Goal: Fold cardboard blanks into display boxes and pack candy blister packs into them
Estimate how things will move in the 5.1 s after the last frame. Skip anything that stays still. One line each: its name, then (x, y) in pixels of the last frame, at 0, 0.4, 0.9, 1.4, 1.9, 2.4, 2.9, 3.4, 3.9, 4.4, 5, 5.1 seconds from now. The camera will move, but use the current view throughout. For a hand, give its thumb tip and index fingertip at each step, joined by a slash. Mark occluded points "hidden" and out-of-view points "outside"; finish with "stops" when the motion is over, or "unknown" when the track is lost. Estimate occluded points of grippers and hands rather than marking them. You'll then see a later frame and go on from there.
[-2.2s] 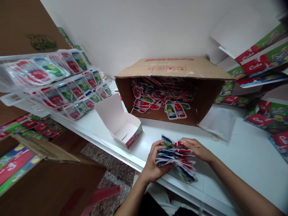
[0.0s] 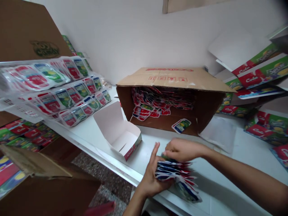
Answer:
red and green candy blister pack: (181, 125) (180, 126) (176, 136) (171, 156) hidden hidden hidden hidden hidden hidden hidden hidden
red and green candy blister pack: hidden hidden hidden hidden hidden (159, 131) (177, 161) hidden hidden hidden hidden hidden
red and green candy blister pack: hidden hidden hidden hidden hidden (179, 118) (179, 118) (179, 118) (182, 121) (178, 163) hidden hidden
left hand: (174, 183)/(169, 164) (174, 183)/(159, 149) (174, 184)/(168, 161) (175, 186)/(161, 150) (173, 186)/(168, 164) (174, 189)/(171, 162) (175, 191)/(170, 165) (175, 191)/(170, 164) (176, 191)/(170, 163) (176, 193)/(169, 165) (179, 184)/(155, 146) (182, 199)/(154, 149)
right hand: (165, 150)/(174, 158) (182, 129)/(175, 127) (181, 140)/(177, 134) (190, 149)/(180, 161) (161, 111)/(159, 106) (165, 134)/(161, 132) (193, 168)/(183, 168) (182, 154)/(175, 162) (181, 128)/(178, 126) (187, 161)/(181, 161) (190, 208)/(196, 159) (187, 193)/(196, 158)

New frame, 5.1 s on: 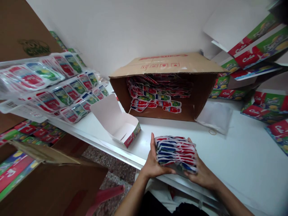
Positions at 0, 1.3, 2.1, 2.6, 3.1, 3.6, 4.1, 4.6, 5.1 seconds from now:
stack of candy blister packs: (176, 154) (151, 127) (117, 127) (121, 125) (133, 111) (130, 104) (184, 174) (183, 165) (183, 159)
right hand: (181, 170)/(189, 140) (157, 136)/(152, 122) unknown

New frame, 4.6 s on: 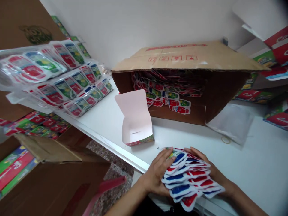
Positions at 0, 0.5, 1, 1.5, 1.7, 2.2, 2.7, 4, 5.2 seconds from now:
stack of candy blister packs: (190, 178) (192, 175) (182, 159) (154, 122) (135, 121) (135, 122) (134, 127) (152, 142) (166, 156)
Cola/Sprite display box: (138, 128) (138, 128) (138, 128) (138, 128) (138, 128) (138, 128) (134, 128) (151, 146) (165, 160)
left hand: (177, 196)/(174, 157) (173, 191)/(173, 159) (174, 174)/(172, 144) (142, 133)/(133, 120) (128, 118)/(125, 115) (133, 119)/(120, 115) (127, 121)/(122, 113) (132, 141)/(136, 133) (141, 149)/(148, 147)

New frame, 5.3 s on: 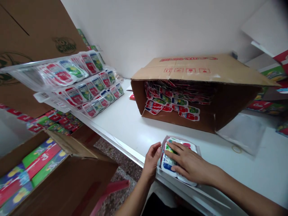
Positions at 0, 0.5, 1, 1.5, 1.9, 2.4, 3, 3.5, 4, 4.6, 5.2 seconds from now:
left hand: (160, 149)/(161, 145) (169, 153)/(166, 142) (166, 157)/(164, 143) (170, 158)/(165, 141) (168, 150)/(166, 142) (168, 152)/(168, 139) (158, 174)/(175, 154) (169, 157)/(168, 141) (170, 148)/(167, 137) (170, 148)/(167, 136) (174, 135)/(176, 137)
right hand: (174, 170)/(164, 153) (175, 156)/(170, 144) (163, 151)/(167, 152) (164, 145)/(167, 152) (166, 143)/(166, 141) (191, 157)/(196, 158) (201, 188)/(191, 162) (194, 163)/(200, 149) (181, 154)/(177, 139) (179, 142)/(176, 138) (185, 142)/(182, 137)

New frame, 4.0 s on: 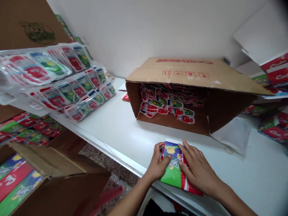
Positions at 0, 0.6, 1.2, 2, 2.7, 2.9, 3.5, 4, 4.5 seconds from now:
Cola/Sprite display box: (180, 168) (180, 169) (180, 168) (182, 167) (183, 169) (182, 168) (188, 169) (183, 168) (208, 174)
clear plastic bag: (233, 135) (233, 135) (233, 135) (233, 135) (233, 135) (233, 135) (233, 135) (233, 135) (234, 129)
left hand: (170, 156)/(166, 144) (170, 157)/(165, 143) (174, 143)/(175, 143) (175, 143)/(175, 145) (178, 144)/(178, 145) (176, 145)/(177, 146) (175, 143)/(183, 145) (175, 151)/(172, 157) (202, 153)/(194, 158)
right hand: (182, 161)/(177, 146) (179, 150)/(175, 145) (185, 149)/(182, 143) (188, 146)/(186, 145) (185, 144)/(183, 143) (191, 144)/(184, 144) (199, 200)/(208, 180) (204, 210)/(195, 196) (231, 133)/(231, 132)

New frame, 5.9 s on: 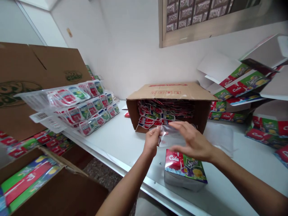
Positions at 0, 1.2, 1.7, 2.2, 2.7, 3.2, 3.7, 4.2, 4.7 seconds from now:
Cola/Sprite display box: (185, 169) (185, 169) (185, 169) (186, 166) (184, 167) (184, 165) stops
clear plastic bag: (173, 136) (161, 118) (175, 117) (189, 133) (195, 165) (193, 198) (182, 181) (178, 160) (180, 161)
left hand: (162, 125)/(165, 127) (165, 123)/(168, 123) (165, 127)/(161, 130) (166, 156)/(169, 148) (171, 179)/(169, 158) (175, 173)/(169, 150) unknown
right hand: (170, 146)/(167, 126) (183, 128)/(186, 109) (187, 126)/(186, 124) (206, 166)/(204, 156) (209, 180)/(206, 171) (212, 192)/(218, 164) (197, 181)/(200, 156) (205, 186)/(203, 152) (203, 193)/(206, 162)

